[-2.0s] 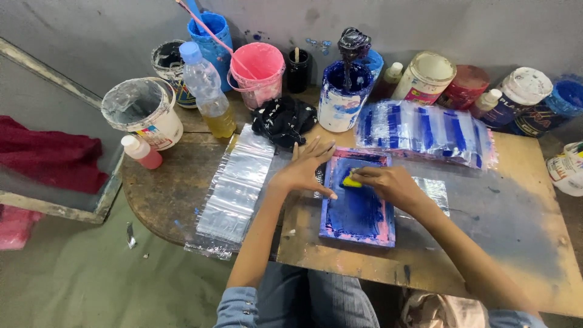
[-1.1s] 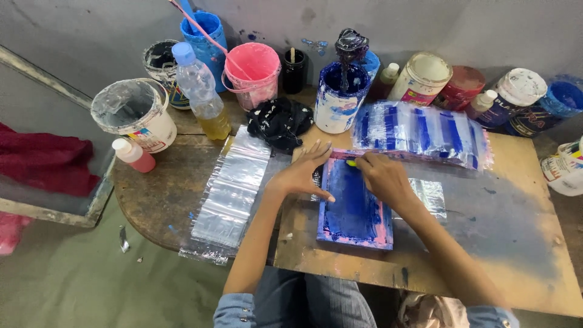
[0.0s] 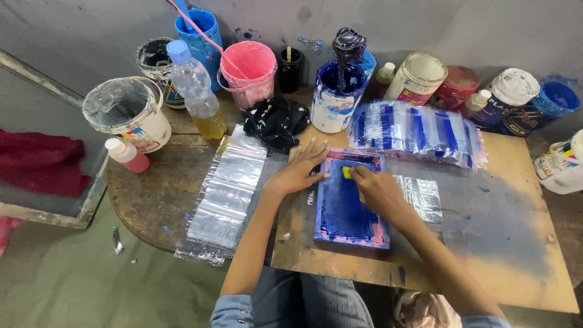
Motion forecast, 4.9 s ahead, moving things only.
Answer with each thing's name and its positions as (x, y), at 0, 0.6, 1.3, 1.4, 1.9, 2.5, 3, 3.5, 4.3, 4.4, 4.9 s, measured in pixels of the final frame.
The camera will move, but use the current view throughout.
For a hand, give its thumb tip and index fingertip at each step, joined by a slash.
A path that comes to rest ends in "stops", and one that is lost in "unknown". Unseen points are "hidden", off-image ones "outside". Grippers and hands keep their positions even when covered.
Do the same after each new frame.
small yellow squeegee: (348, 172) (348, 186) (347, 195) (347, 196) (347, 203) (347, 207) (347, 208) (347, 212) (355, 167) (355, 160) (353, 156)
right hand: (361, 182)/(349, 175) (360, 197)/(348, 187) (361, 207)/(349, 196) (360, 208)/(349, 198) (360, 215)/(349, 205) (361, 220)/(347, 209) (359, 222)/(349, 211) (362, 228)/(350, 216) (358, 172)/(356, 166) (357, 165)/(355, 159) (358, 160)/(357, 158)

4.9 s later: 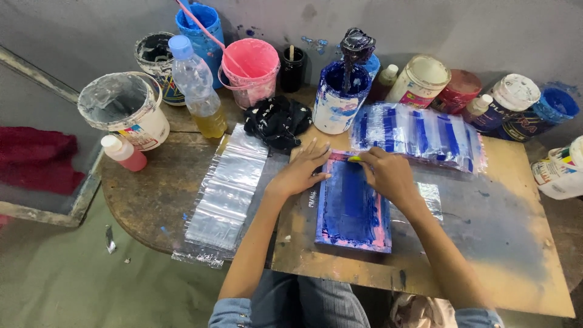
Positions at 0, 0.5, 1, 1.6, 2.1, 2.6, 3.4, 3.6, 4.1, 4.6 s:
small yellow squeegee: (355, 159) (352, 165) (351, 186) (351, 208) (351, 222) (382, 179) (382, 174) stops
left hand: (329, 176)/(334, 152) (328, 176)/(334, 152) (329, 176)/(334, 153) (330, 176)/(334, 153) (330, 176)/(334, 153) (329, 176)/(334, 153) (313, 163)/(312, 159) (315, 169)/(313, 163) (314, 171)/(315, 164) (316, 170)/(318, 163)
right hand: (361, 163)/(359, 161) (363, 170)/(355, 171) (364, 196)/(353, 191) (366, 221)/(352, 208) (369, 235)/(353, 225) (380, 183)/(383, 177) (385, 173)/(389, 160) (385, 172)/(389, 159) (386, 175)/(391, 159) (387, 174)/(394, 156)

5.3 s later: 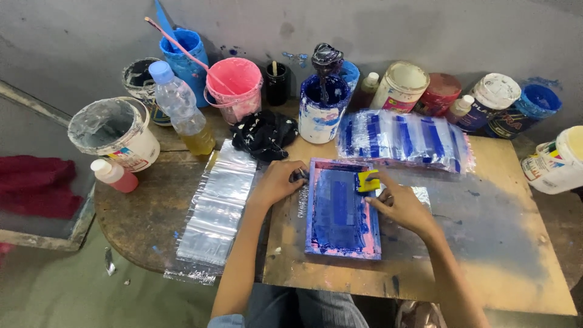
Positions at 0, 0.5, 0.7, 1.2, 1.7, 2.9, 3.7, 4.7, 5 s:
small yellow squeegee: (368, 181) (368, 181) (368, 180) (369, 181) (370, 181) (369, 180) (370, 180) (380, 177) (397, 171)
blue-inked screen printing frame: (343, 208) (343, 208) (344, 207) (344, 207) (345, 206) (345, 206) (345, 206) (361, 204) (377, 196)
right hand: (369, 199)/(370, 178) (370, 199)/(369, 176) (369, 200)/(368, 179) (369, 198)/(367, 177) (369, 198)/(367, 178) (372, 198)/(369, 177) (372, 198)/(369, 179) (382, 193)/(380, 172) (401, 185)/(398, 165)

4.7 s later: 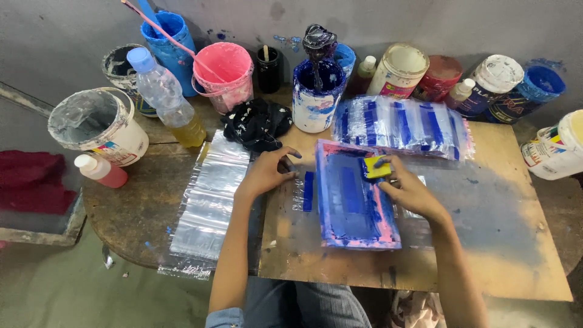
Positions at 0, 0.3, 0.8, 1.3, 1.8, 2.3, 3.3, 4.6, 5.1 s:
small yellow squeegee: (377, 167) (394, 161) (419, 153) (391, 165) (382, 170) (382, 169) (381, 167) (438, 154) (433, 155)
blue-inked screen printing frame: (357, 195) (373, 186) (393, 177) (367, 193) (357, 199) (357, 198) (356, 194) (410, 179) (406, 180)
clear plastic sleeve with blue printed stripes: (309, 191) (309, 191) (309, 191) (309, 191) (309, 191) (309, 191) (309, 191) (309, 191) (338, 186)
left hand: (295, 177)/(300, 157) (291, 176)/(296, 154) (287, 177)/(288, 158) (281, 171)/(282, 153) (286, 152)/(282, 152) (284, 155)/(285, 152) (285, 160)/(286, 155) (305, 165)/(309, 157) (338, 207)/(340, 198)
right hand: (379, 184)/(377, 162) (399, 175)/(395, 154) (421, 169)/(420, 152) (395, 180)/(392, 160) (382, 188)/(382, 168) (381, 188)/(382, 168) (380, 186)/(379, 166) (439, 172)/(437, 154) (436, 171)/(434, 154)

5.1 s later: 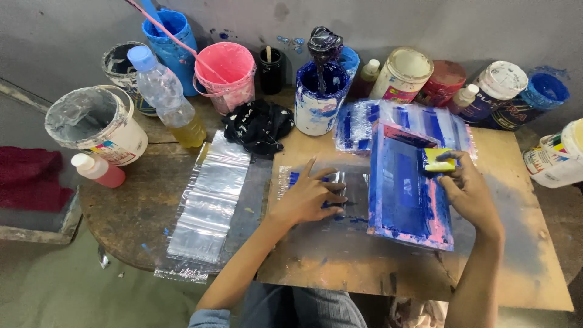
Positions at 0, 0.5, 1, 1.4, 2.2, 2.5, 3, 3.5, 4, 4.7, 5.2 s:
small yellow squeegee: (438, 160) (413, 164) (387, 169) (384, 170) (381, 170) (381, 170) (380, 170) (380, 171) (379, 170) (372, 155) (375, 161)
blue-inked screen printing frame: (410, 185) (386, 192) (364, 197) (360, 198) stops
clear plastic sleeve with blue printed stripes: (344, 191) (334, 192) (308, 200) stops
left hand: (340, 211)/(342, 202) (334, 206)/(338, 191) (310, 175)/(322, 164) (311, 178)/(322, 166) (310, 177)/(320, 166) (309, 176)/(319, 167) (309, 176)/(318, 164) (320, 171)/(324, 156) (322, 174)/(325, 159) (323, 170)/(329, 152) (326, 173)/(329, 156)
right hand: (441, 177)/(439, 159) (415, 179)/(414, 159) (390, 187)/(388, 168) (385, 190)/(383, 170) (384, 188)/(383, 169) (383, 186)/(383, 169) (378, 189)/(381, 170) (387, 174)/(390, 162) (389, 170)/(389, 153) (388, 161)/(377, 149) (387, 168)/(364, 162)

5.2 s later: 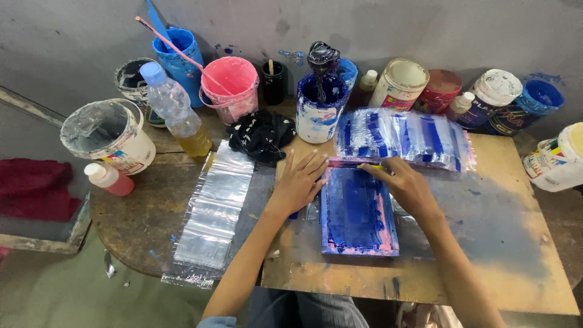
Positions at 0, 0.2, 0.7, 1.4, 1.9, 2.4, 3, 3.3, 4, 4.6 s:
small yellow squeegee: (373, 168) (373, 168) (364, 168) (364, 169) (363, 182) (362, 197) (381, 188) (386, 192) (377, 197) (383, 191)
left hand: (326, 180)/(329, 163) (326, 181)/(330, 163) (335, 169)/(337, 153) (339, 173)/(344, 157) stops
right hand: (385, 174)/(363, 169) (383, 176)/(363, 172) (377, 173)/(364, 165) (375, 172)/(371, 171) (375, 188)/(368, 185) (376, 208)/(366, 202) (378, 195)/(378, 181) (379, 195)/(384, 187) (372, 198)/(375, 189) (377, 194)/(380, 189)

